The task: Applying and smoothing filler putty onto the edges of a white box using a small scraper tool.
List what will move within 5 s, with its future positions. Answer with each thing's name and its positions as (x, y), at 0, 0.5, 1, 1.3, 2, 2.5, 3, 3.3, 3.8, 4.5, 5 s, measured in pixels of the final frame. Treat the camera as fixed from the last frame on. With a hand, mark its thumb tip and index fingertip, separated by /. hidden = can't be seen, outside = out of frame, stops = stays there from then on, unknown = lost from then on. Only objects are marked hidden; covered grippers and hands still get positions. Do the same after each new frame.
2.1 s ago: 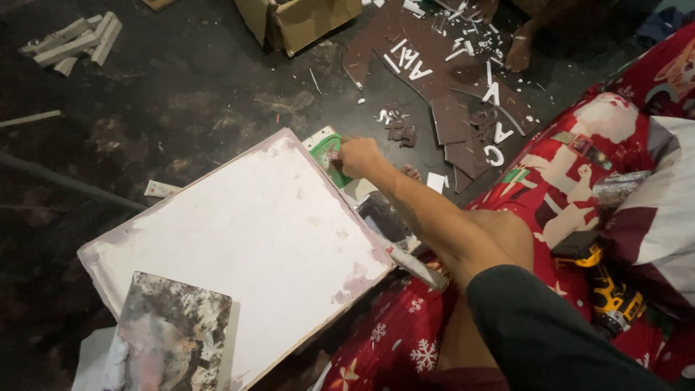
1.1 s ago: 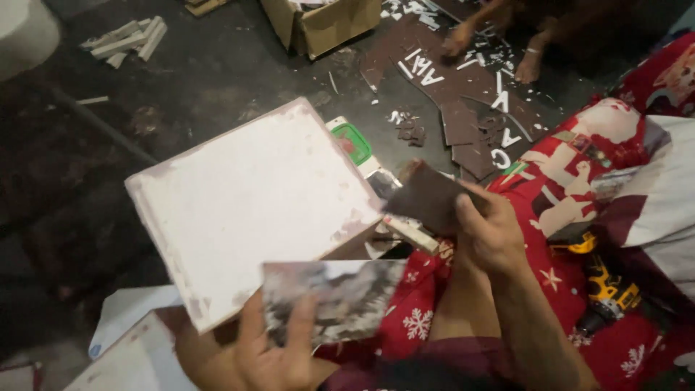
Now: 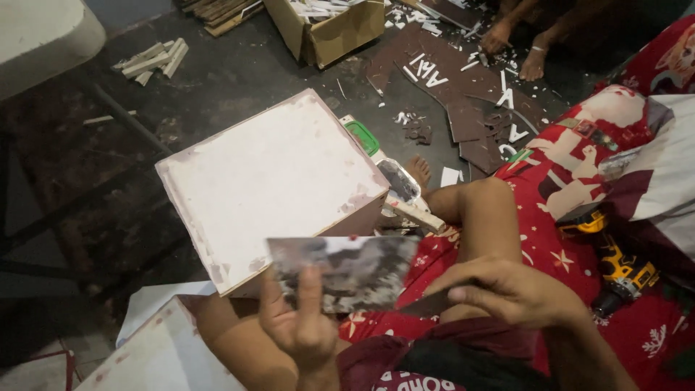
large putty-stained metal mixing plate: (341, 273) (366, 241) (420, 211) (422, 214) (442, 235) (421, 263) (445, 259) (453, 251) (448, 257) (436, 255) (438, 275)
small gray metal scraper: (434, 301) (393, 283) (328, 279) (324, 272) (374, 269) (327, 271) (390, 250) (362, 248) (385, 259) (383, 257) (381, 274)
left hand: (312, 272)/(302, 259) (322, 263)/(326, 240) (358, 285)/(322, 277) (309, 288)/(295, 276) (355, 277)/(333, 243) (321, 288)/(304, 258) (381, 301)/(413, 270) (357, 284)/(371, 247) (392, 305)/(417, 263) (384, 300)/(412, 257) (386, 296)/(392, 268)
right hand: (457, 285)/(430, 282) (429, 251)/(403, 242) (441, 241)/(469, 211) (454, 231)/(454, 209) (468, 246)/(438, 210) (450, 240)/(416, 227) (468, 239)/(452, 249) (482, 241)/(466, 262) (458, 273)/(469, 258) (450, 252)/(432, 265) (468, 242)/(443, 241)

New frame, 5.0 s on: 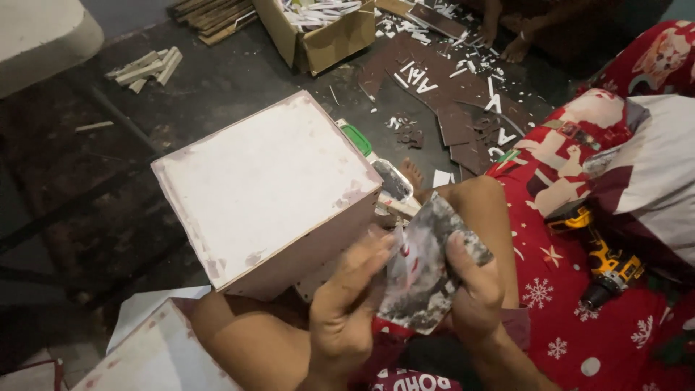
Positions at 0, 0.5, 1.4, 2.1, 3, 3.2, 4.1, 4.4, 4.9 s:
large putty-stained metal mixing plate: (431, 264) (445, 247) (435, 247) (450, 261) (452, 238) (442, 244) (401, 298) (437, 252) (457, 264)
small gray metal scraper: (376, 266) (357, 243) (380, 247) (397, 255) (372, 280) (377, 279) (465, 344) (316, 285) (385, 272)
left hand: (381, 283)/(386, 254) (358, 275)/(368, 237) (377, 290)/(403, 245) (371, 302)/(403, 255) (354, 278)/(344, 247) (357, 277)/(347, 246) (428, 336)/(431, 312) (311, 302)/(283, 277) (388, 282)/(377, 254)
right hand: (459, 230)/(435, 232) (465, 243)/(468, 245) (442, 242)/(428, 255) (469, 245)/(451, 257) (482, 243)/(444, 234) (451, 244)/(437, 265) (378, 259)/(376, 259) (458, 216)/(433, 211) (482, 232)/(472, 209)

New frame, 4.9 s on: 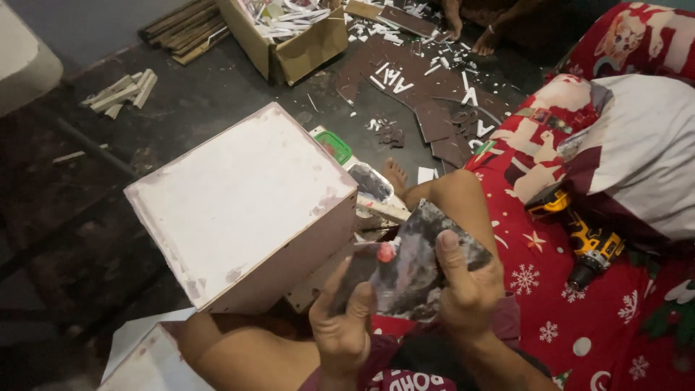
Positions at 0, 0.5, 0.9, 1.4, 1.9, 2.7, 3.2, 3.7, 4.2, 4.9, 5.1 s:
large putty-stained metal mixing plate: (427, 263) (412, 255) (421, 247) (399, 255) (393, 240) (360, 249) (372, 237) (368, 179) (359, 185) (366, 220) (350, 232)
small gray metal scraper: (361, 277) (337, 264) (364, 256) (345, 256) (328, 256) (294, 240) (297, 265) (187, 288) (208, 290) (289, 280) (294, 284)
left hand: (365, 287)/(352, 260) (339, 281)/(337, 247) (378, 301)/(390, 255) (349, 289)/(360, 253) (326, 289)/(338, 256) (299, 281)/(305, 252) (277, 311)/(296, 268) (159, 302)/(175, 284) (178, 297)/(192, 283) (277, 281)/(260, 255) (278, 282)/(272, 254)
right hand: (446, 230)/(439, 207) (443, 233)/(435, 278) (429, 257)/(425, 258) (411, 258)/(394, 242) (411, 252)/(398, 242) (388, 205)/(352, 200) (409, 197)/(388, 191) (398, 150)/(363, 147) (389, 154)/(354, 151) (408, 224)/(397, 210) (371, 225)/(352, 211)

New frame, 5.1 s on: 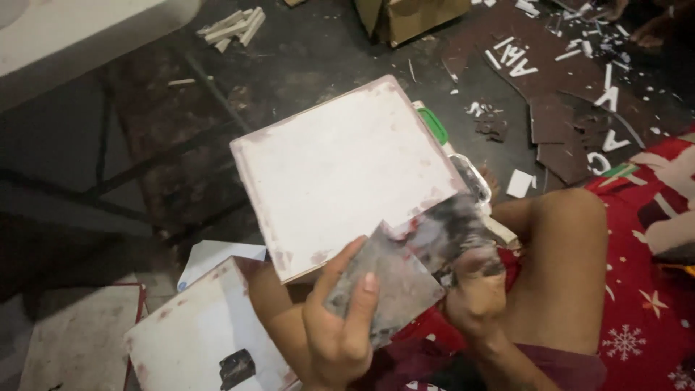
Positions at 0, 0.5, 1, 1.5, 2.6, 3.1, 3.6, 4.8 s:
large putty-stained metal mixing plate: (445, 239) (422, 266) (454, 264) (456, 275) (438, 269) (451, 250) (455, 275) (406, 307)
small gray metal scraper: (382, 286) (334, 280) (388, 263) (373, 268) (374, 259) (379, 268) (395, 272) (296, 283)
left hand: (369, 280)/(364, 245) (331, 298)/(315, 256) (362, 309)/(397, 272) (374, 308)/(401, 270) (372, 296)/(390, 261) (345, 311)/(385, 278) (363, 307)/(399, 277) (293, 286)/(291, 251)
right hand: (477, 241)/(451, 215) (446, 248)/(439, 260) (476, 246)/(464, 228) (465, 262)/(465, 290) (461, 276)/(451, 264) (480, 246)/(470, 235) (489, 255)/(489, 227) (423, 304)/(413, 312)

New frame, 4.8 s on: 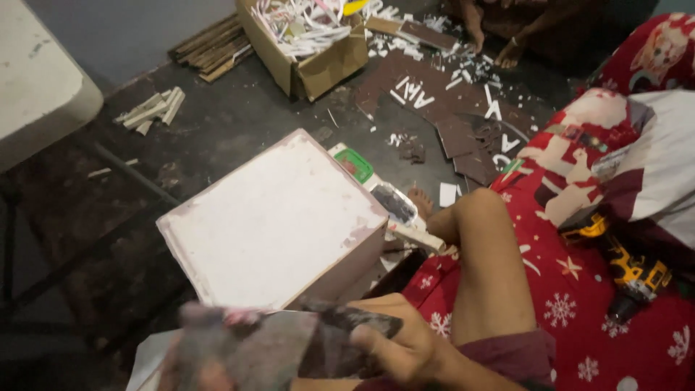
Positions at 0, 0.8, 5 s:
large putty-stained metal mixing plate: (347, 337) (364, 297) (376, 275)
small gray metal scraper: (244, 348) (321, 324) (323, 301)
left hand: (240, 351)/(236, 317) (329, 361)/(328, 334) (383, 301)/(351, 295)
right hand: (358, 328)/(358, 340) (370, 291)/(346, 281) (371, 254)/(402, 312)

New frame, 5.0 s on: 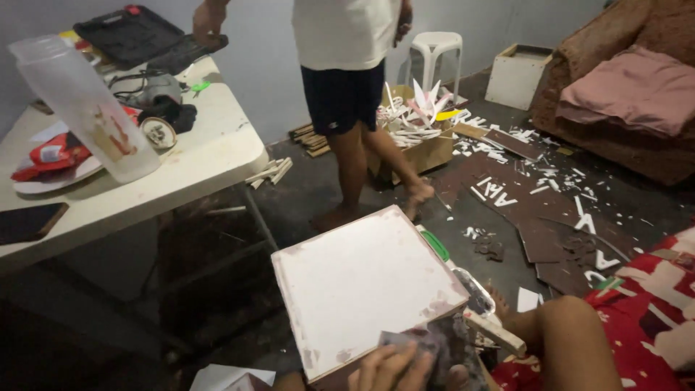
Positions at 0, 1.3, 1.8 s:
large putty-stained metal mixing plate: (451, 350) (470, 347) (451, 370)
small gray metal scraper: (404, 353) hidden (374, 379)
left hand: (461, 370)/(432, 354) (337, 384)/(346, 344) (356, 371)/(348, 347)
right hand: (450, 325)/outside (497, 358)/outside (488, 342)/(497, 343)

